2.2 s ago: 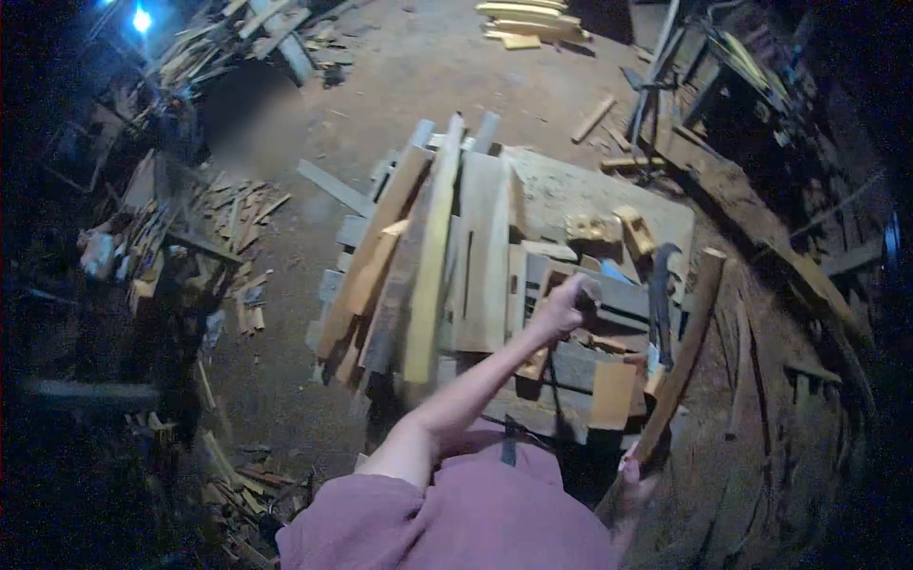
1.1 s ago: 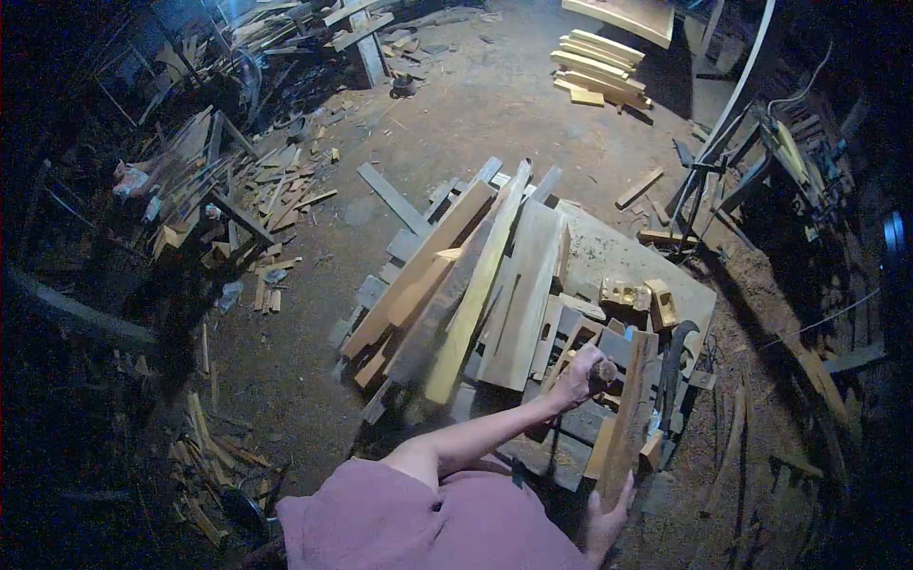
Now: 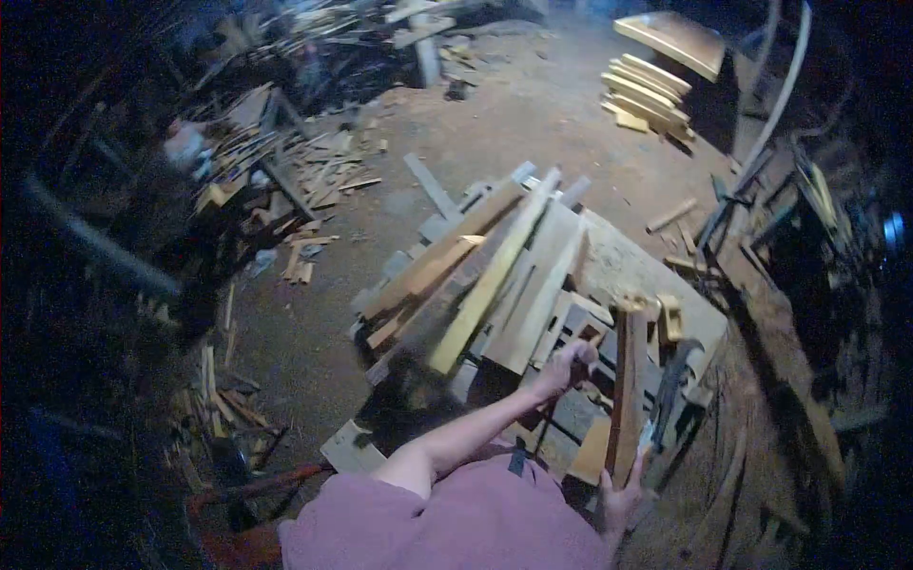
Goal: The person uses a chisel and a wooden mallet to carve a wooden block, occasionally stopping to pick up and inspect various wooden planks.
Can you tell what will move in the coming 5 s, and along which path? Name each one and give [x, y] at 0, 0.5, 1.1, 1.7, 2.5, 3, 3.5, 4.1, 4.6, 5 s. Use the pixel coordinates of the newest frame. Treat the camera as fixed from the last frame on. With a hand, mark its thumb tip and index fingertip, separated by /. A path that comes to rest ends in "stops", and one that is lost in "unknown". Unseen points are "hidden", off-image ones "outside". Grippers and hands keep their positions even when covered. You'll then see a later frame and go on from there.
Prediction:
wooden-handled chisel: [583, 356] [597, 373] [580, 311] [603, 348] [588, 360] [596, 358] [587, 360] [493, 329] [502, 322] [498, 297]
long curved wooden plank: [626, 409] [625, 406] [638, 417] [645, 428] [608, 414] [629, 408] [623, 407] [646, 430] [653, 404] [656, 407]
left hand: [591, 363]/[588, 358] [594, 377]/[600, 365] [595, 323]/[593, 321] [611, 359]/[605, 351] [596, 375]/[598, 355] [601, 368]/[597, 353] [594, 367]/[590, 359] [511, 328]/[509, 333] [531, 326]/[523, 322] [529, 305]/[521, 297]
right hand: [603, 476]/[642, 448] [596, 481]/[635, 460] [597, 483]/[641, 461] [596, 490]/[646, 472] [582, 481]/[628, 454] [599, 479]/[638, 453] [594, 474]/[635, 445] [627, 450]/[648, 447] [615, 418]/[649, 415] [545, 377]/[583, 375]

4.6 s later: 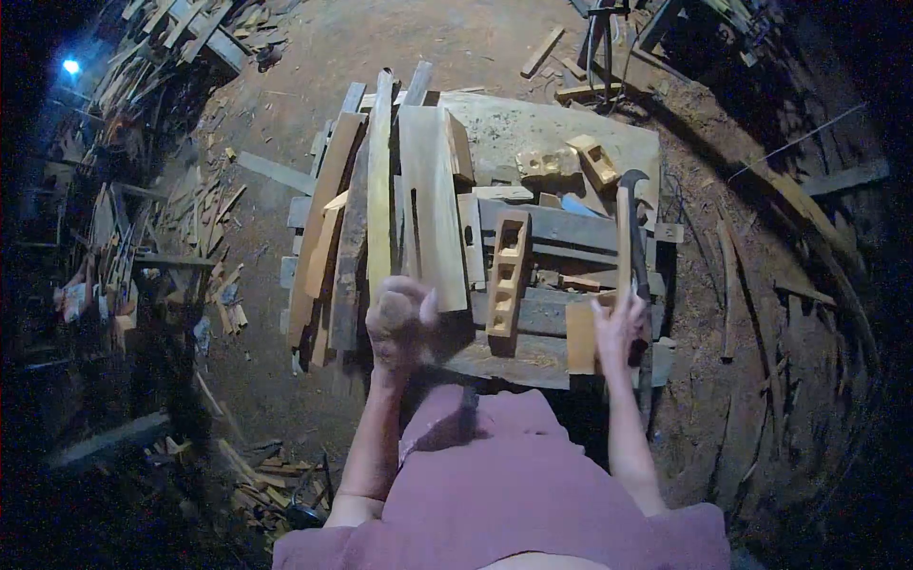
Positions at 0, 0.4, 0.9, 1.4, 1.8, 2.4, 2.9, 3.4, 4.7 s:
wooden-handled chisel: [392, 311] [369, 287] [378, 231] [518, 209] [528, 217] [526, 218] [524, 218] [543, 234] [533, 230]
long curved wooden plank: [623, 278] [628, 283] [628, 283] [639, 272] [640, 269] [567, 291] [661, 301] [613, 309] [625, 286]
wooden block with a row of square holes: [506, 274] [506, 260] [523, 265] stops
left hand: [428, 293]/[416, 294] [410, 272]/[395, 268] [423, 218]/[411, 217] [544, 207]/[535, 211] [550, 216]/[540, 218] [561, 241]/[552, 228] [547, 221]/[532, 224] [558, 240]/[547, 234] [552, 234]/[541, 234]
right hand: [588, 307]/[624, 286] [491, 297]/[530, 273] [586, 279]/[626, 264] [622, 305]/[653, 283] [622, 311]/[652, 282] [567, 354]/[600, 312] [630, 353]/[668, 320] [576, 373]/[610, 334] [589, 367]/[623, 325]

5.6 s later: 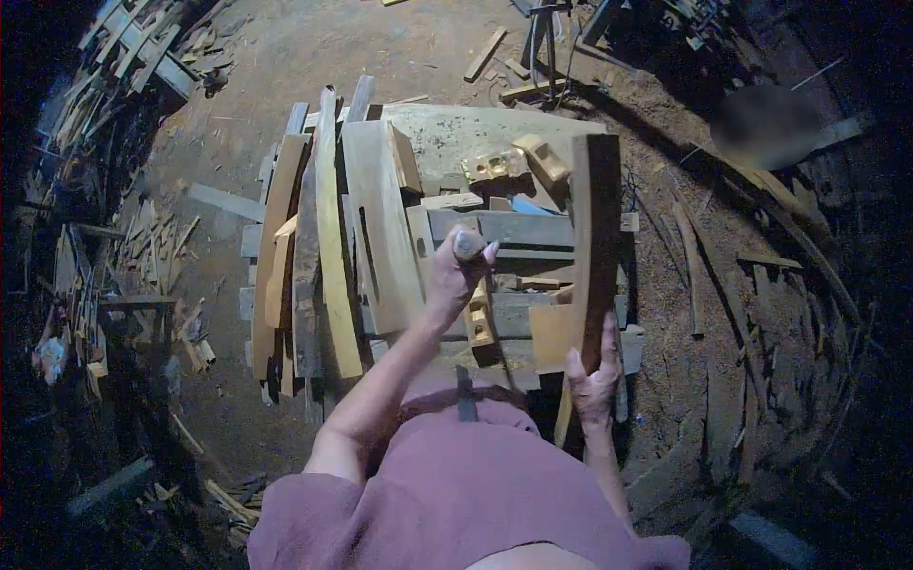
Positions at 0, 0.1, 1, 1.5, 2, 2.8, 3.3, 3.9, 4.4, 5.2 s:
wooden-handled chisel: [468, 247] [460, 252] [494, 273] [458, 251] [480, 268] [475, 300] [452, 265] [481, 269] [483, 273] [433, 224]
long curved wooden plank: [593, 278] [597, 283] [559, 293] [579, 296] [562, 301] [519, 317] [596, 303] [575, 300] [533, 293] [632, 293]
left hand: [495, 248]/[480, 248] [490, 253]/[474, 254] [505, 280]/[500, 263] [485, 253]/[468, 252] [504, 277]/[487, 265] [492, 302]/[485, 290] [476, 261]/[464, 260] [503, 274]/[488, 265] [503, 288]/[497, 263] [469, 224]/[463, 230]
right hand: [568, 357]/[602, 313] [573, 359]/[606, 317] [538, 387]/[567, 339] [561, 372]/[592, 329] [550, 383]/[581, 338] [531, 391]/[551, 342] [580, 373]/[610, 332] [553, 379]/[589, 337] [532, 390]/[561, 340] [602, 371]/[638, 326]

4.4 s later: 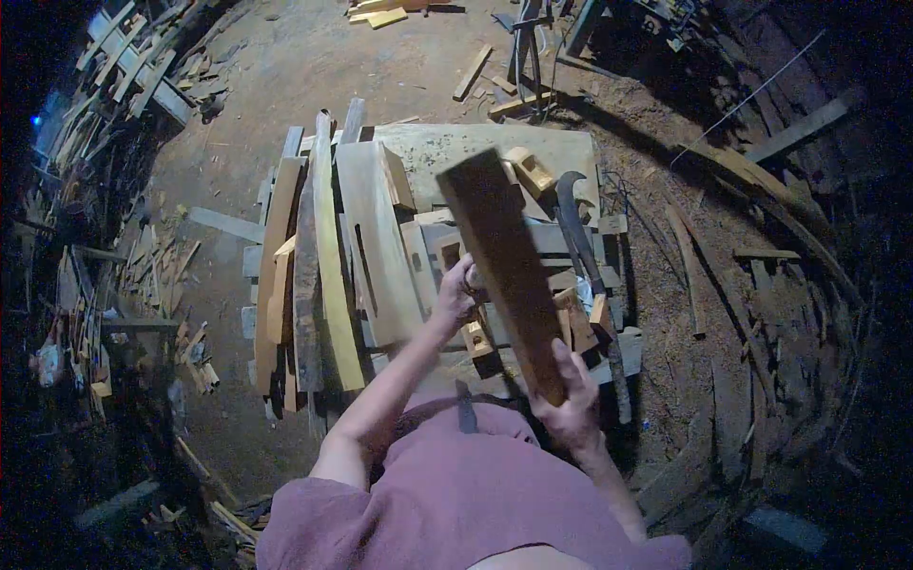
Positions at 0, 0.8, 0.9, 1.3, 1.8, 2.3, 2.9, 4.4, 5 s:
wooden-handled chisel: [474, 279] [422, 233] [422, 236] [455, 254] [449, 249] [442, 244] [483, 270] [499, 277] [503, 270]
long curved wooden plank: [519, 292] [617, 286] [617, 295] [586, 306] [498, 301] [565, 265] [583, 303] [571, 304] [574, 299]
left hand: [493, 292]/[486, 269] [455, 231]/[450, 236] [454, 233]/[447, 238] [478, 255]/[464, 249] [479, 267]/[465, 247] [466, 252]/[454, 245] [506, 277]/[490, 268] [500, 301]/[509, 265] [502, 291]/[512, 260]
right hand: [525, 387]/[549, 334] [593, 363]/[626, 318] [595, 365]/[630, 324] [574, 374]/[603, 333] [522, 370]/[539, 316] [560, 344]/[588, 285] [569, 372]/[600, 327] [555, 383]/[589, 335] [556, 380]/[588, 334]

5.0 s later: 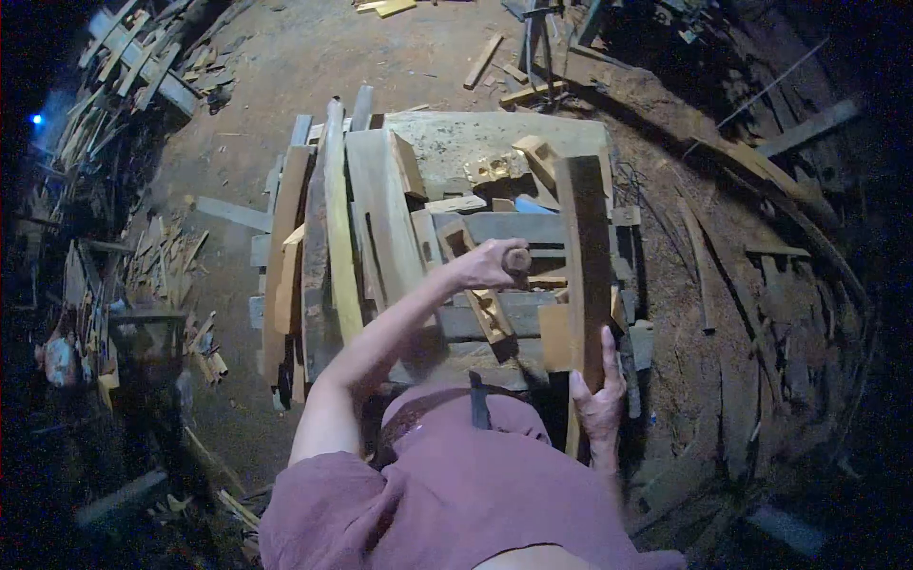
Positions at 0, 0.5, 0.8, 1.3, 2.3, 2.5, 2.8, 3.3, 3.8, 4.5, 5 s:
wooden-handled chisel: [516, 261] [516, 265] [505, 263] [509, 267] [508, 275] [513, 276] [512, 279] [369, 276] [376, 368] [402, 408] [424, 348]
long curved wooden plank: [589, 292] [542, 292] [555, 292] [566, 286] [529, 307] [588, 291] [545, 303] [604, 313] [576, 271] [582, 264] [582, 264]
wooden block with a row of square holes: [478, 288] [478, 288] [478, 288] [478, 288] [478, 288] [478, 288] [478, 288] [478, 288] [478, 288] [486, 260] [500, 254]
left hand: [516, 282]/[526, 250] [517, 291]/[528, 254] [510, 288]/[519, 254] [509, 293]/[521, 256] [508, 302]/[521, 265] [512, 299]/[520, 268] [510, 297]/[519, 265] [395, 263]/[392, 268] [396, 348]/[393, 351] [423, 384]/[417, 387] [443, 323]/[434, 324]
right hand: [570, 374]/[603, 328] [542, 370]/[564, 324] [554, 367]/[576, 318] [546, 374]/[574, 328] [535, 378]/[560, 331] [542, 390]/[572, 340] [540, 380]/[570, 332] [596, 347]/[625, 318] [569, 276]/[586, 262] [484, 310]/[507, 264] [555, 269]/[569, 243]

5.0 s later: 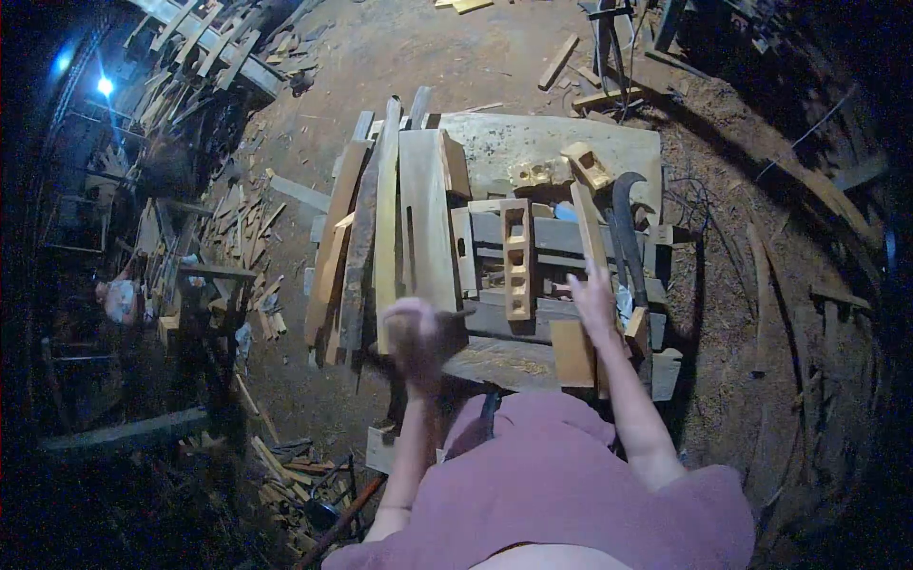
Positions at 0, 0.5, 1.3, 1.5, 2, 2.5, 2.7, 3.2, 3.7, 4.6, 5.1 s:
wooden-handled chisel: [402, 329] [493, 267] [560, 275] [556, 279] [546, 289] [464, 300] [466, 299] [473, 298] [480, 297] [486, 303] [489, 307]
long curved wooden plank: [596, 271] [604, 287] [632, 288] [578, 317] [615, 311] [601, 291] [478, 325] [506, 319] [617, 290] [583, 357] [637, 314]
left hand: [423, 312]/[415, 311] [514, 266]/[503, 259] [560, 288]/[557, 269] [560, 294]/[555, 270] [548, 301]/[543, 280] [482, 296]/[468, 281] [483, 307]/[479, 289] [477, 307]/[467, 290] [499, 298]/[494, 286] [547, 332]/[549, 317] [510, 305]/[504, 295]
right hand: [569, 280]/[588, 255] [603, 304]/[620, 281] [604, 360]/[634, 324] [585, 390]/[623, 341] [606, 383]/[645, 338] [600, 365]/[637, 308] [559, 389]/[571, 316] [564, 369]/[550, 299] [612, 361]/[646, 303] [603, 421]/[629, 376] [625, 392]/[665, 344]

